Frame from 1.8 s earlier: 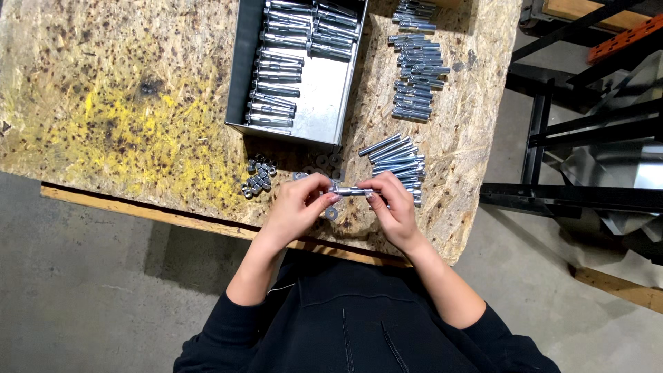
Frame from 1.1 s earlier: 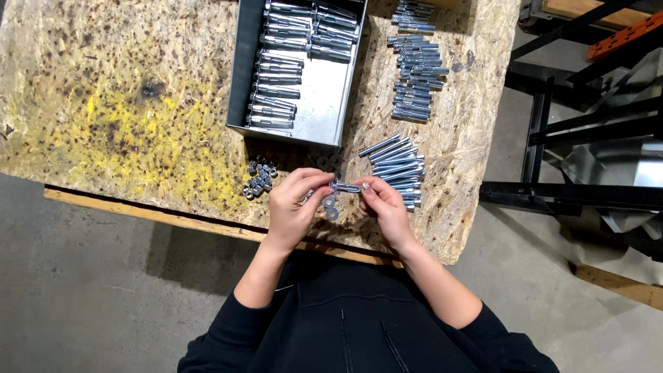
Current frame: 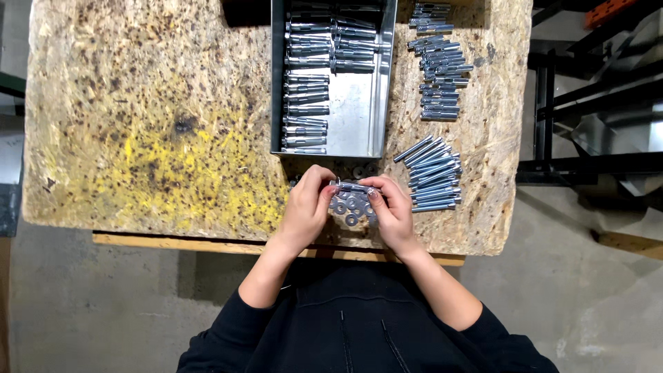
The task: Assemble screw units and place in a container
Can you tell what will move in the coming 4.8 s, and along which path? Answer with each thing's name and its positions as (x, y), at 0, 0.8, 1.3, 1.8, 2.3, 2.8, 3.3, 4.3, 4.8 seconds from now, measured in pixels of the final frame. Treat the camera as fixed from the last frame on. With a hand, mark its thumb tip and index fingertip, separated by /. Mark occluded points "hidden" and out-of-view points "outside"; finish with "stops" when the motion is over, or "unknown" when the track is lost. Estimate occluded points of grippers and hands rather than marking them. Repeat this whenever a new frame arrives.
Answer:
silver sleeve anchor bolt assembly: (351, 188) (310, 182) (304, 179) (295, 166) (293, 111) hidden hidden (345, 75) (361, 78)
left hand: (334, 182)/(334, 179) (289, 182)/(300, 168) (288, 175)/(295, 171) (280, 167)/(286, 169) (281, 114)/(282, 119) (223, 122)/(237, 127) (214, 128)/(227, 140) (337, 138)/(340, 136) (352, 74)/(351, 79)
right hand: (371, 187)/(361, 182) (339, 184)/(328, 177) (328, 181)/(318, 174) (316, 169)/(306, 166) (315, 124)/(311, 119) (360, 75)/(358, 81) (361, 75)/(360, 79) (381, 151)/(377, 146) (483, 177)/(481, 175)

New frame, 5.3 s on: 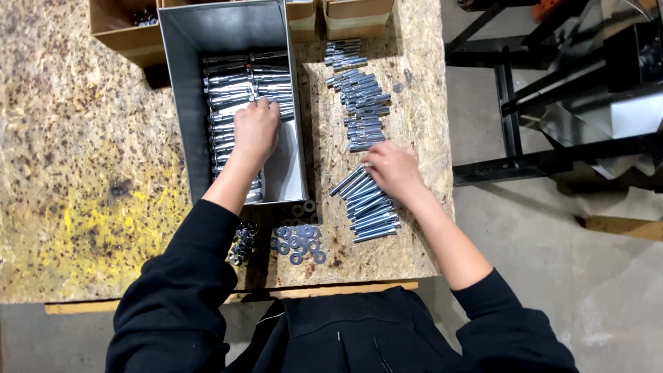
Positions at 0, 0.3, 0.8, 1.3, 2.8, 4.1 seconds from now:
silver threaded bolt: hidden hidden (368, 162) (380, 164) (337, 252) (278, 253)
silver metal sleeve: (365, 148) hidden hidden hidden (335, 251) (281, 252)
left hand: (269, 117)/(271, 114) (302, 134)/(303, 134) (355, 157)/(355, 152) (341, 156)/(345, 149) (324, 258)/(323, 252) (256, 256)/(257, 239)
right hand: (366, 168)/(365, 163) (351, 178)/(352, 170) (354, 171)/(356, 168) (393, 164)/(396, 161) (355, 250)/(339, 238) (295, 259)/(290, 249)

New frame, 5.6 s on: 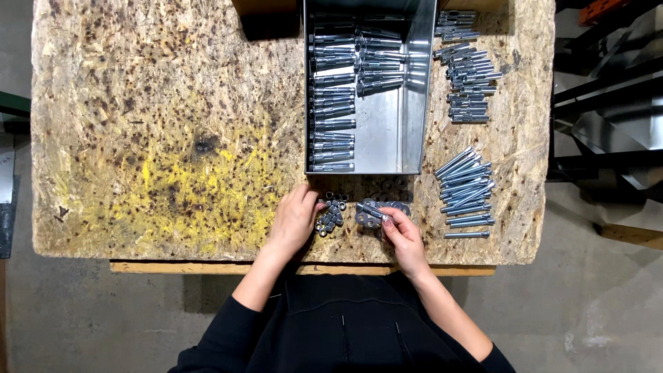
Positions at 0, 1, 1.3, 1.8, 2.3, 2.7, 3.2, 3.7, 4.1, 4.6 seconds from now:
silver threaded bolt: (373, 212) (372, 221) (356, 231) stops
silver metal sleeve: (372, 211) (371, 221) (356, 231) stops
flat steel washer: (360, 206) (359, 217) (343, 229) (344, 224) hidden hidden hidden hidden hidden hidden
small hex nut: hidden (312, 201) (336, 226) (339, 222) hidden hidden hidden hidden hidden hidden
left hand: (324, 207)/(315, 201) (314, 207)/(308, 199) (337, 220)/(341, 213) (340, 222)/(341, 222) (334, 214)/(328, 240) (342, 223)/(343, 221) (342, 221)/(334, 235) (341, 214)/(331, 239) (342, 227)/(344, 219) (341, 226)/(332, 233)
right hand: (387, 218)/(378, 209) (387, 229)/(377, 219) (370, 235)/(360, 226) (373, 231)/(363, 224) (368, 239)/(360, 228) (375, 231)/(366, 226) (370, 238)/(365, 231) (370, 234)/(363, 229) (375, 229)/(364, 228) (371, 235)/(364, 230)

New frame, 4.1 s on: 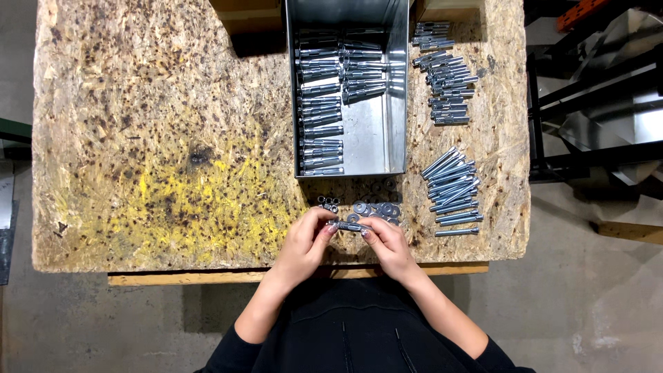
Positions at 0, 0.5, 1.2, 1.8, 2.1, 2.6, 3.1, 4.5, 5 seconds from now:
silver threaded bolt: (350, 227) (350, 230) (346, 230) (348, 226) (347, 223) (347, 221) (339, 222) (356, 113) (367, 112)
silver metal sleeve: (350, 227) (350, 230) (346, 230) (348, 226) (347, 223) (348, 221) (339, 222) hidden (367, 112)
left hand: (333, 226)/(334, 218) (332, 226)/(324, 234) (333, 233)/(331, 228) (330, 224)/(329, 211) (329, 223)/(333, 207) (329, 223)/(336, 215) (324, 222)/(324, 221) (275, 201)/(278, 206) (294, 220)/(298, 225)
right hand: (365, 227)/(355, 227) (361, 232)/(355, 228) (363, 231)/(356, 231) (362, 226)/(349, 229) (362, 226)/(350, 228) (362, 224)/(350, 225) (352, 216)/(341, 225) (375, 107)/(373, 110) (403, 126)/(403, 119)

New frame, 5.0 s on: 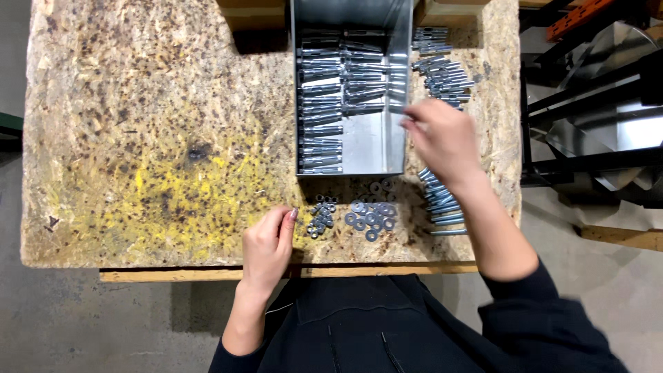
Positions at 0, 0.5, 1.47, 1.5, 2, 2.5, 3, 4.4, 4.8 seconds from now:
silver threaded bolt: (449, 232) (449, 232) (497, 198) (501, 189) (492, 195) (440, 218) (426, 219) (401, 218) (407, 216)
silver metal sleeve: hidden hidden hidden hidden (435, 190) (419, 219) (412, 219) (394, 218) (400, 216)
left hand: (292, 213)/(296, 218) (425, 227)/(421, 223) (434, 141)/(433, 131) (435, 140)/(432, 132) (471, 196)/(468, 188) (456, 227)/(448, 210) (392, 230)/(386, 224) (335, 204)/(327, 201) (418, 224)/(411, 213)
right hand: (401, 122)/(401, 116) (490, 224)/(488, 218) (512, 211)/(510, 201) (519, 206)/(517, 192) (510, 201)/(507, 192) (456, 217)/(448, 210) (451, 220)/(442, 216) (429, 220)/(420, 220) (439, 218)/(430, 216)

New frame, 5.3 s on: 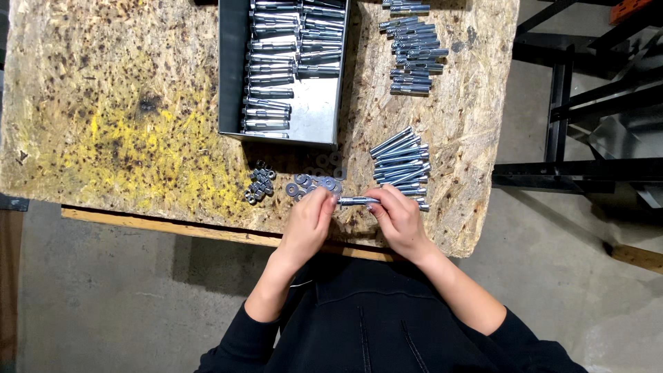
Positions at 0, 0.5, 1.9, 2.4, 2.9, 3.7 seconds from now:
silver threaded bolt: (355, 201) (353, 203) (317, 88) (317, 88) (317, 88) hidden
silver metal sleeve: (355, 201) (354, 203) (317, 88) (317, 88) (317, 88) hidden
small hex nut: (335, 200) hidden (295, 94) (295, 94) (295, 94) hidden
silver sleeve anchor bolt assembly: hidden hidden (265, 174) (245, 159) (241, 153) (311, 108)
left hand: (331, 199)/(332, 206) (340, 203)/(344, 201) (239, 171)/(243, 158) (224, 154)/(231, 159) (223, 150)/(229, 152) (188, 132)/(194, 140)
right hand: (369, 202)/(362, 197) (369, 201)/(356, 203) (290, 179)/(278, 182) (257, 159)/(251, 163) (254, 156)/(253, 179) (322, 97)/(324, 100)

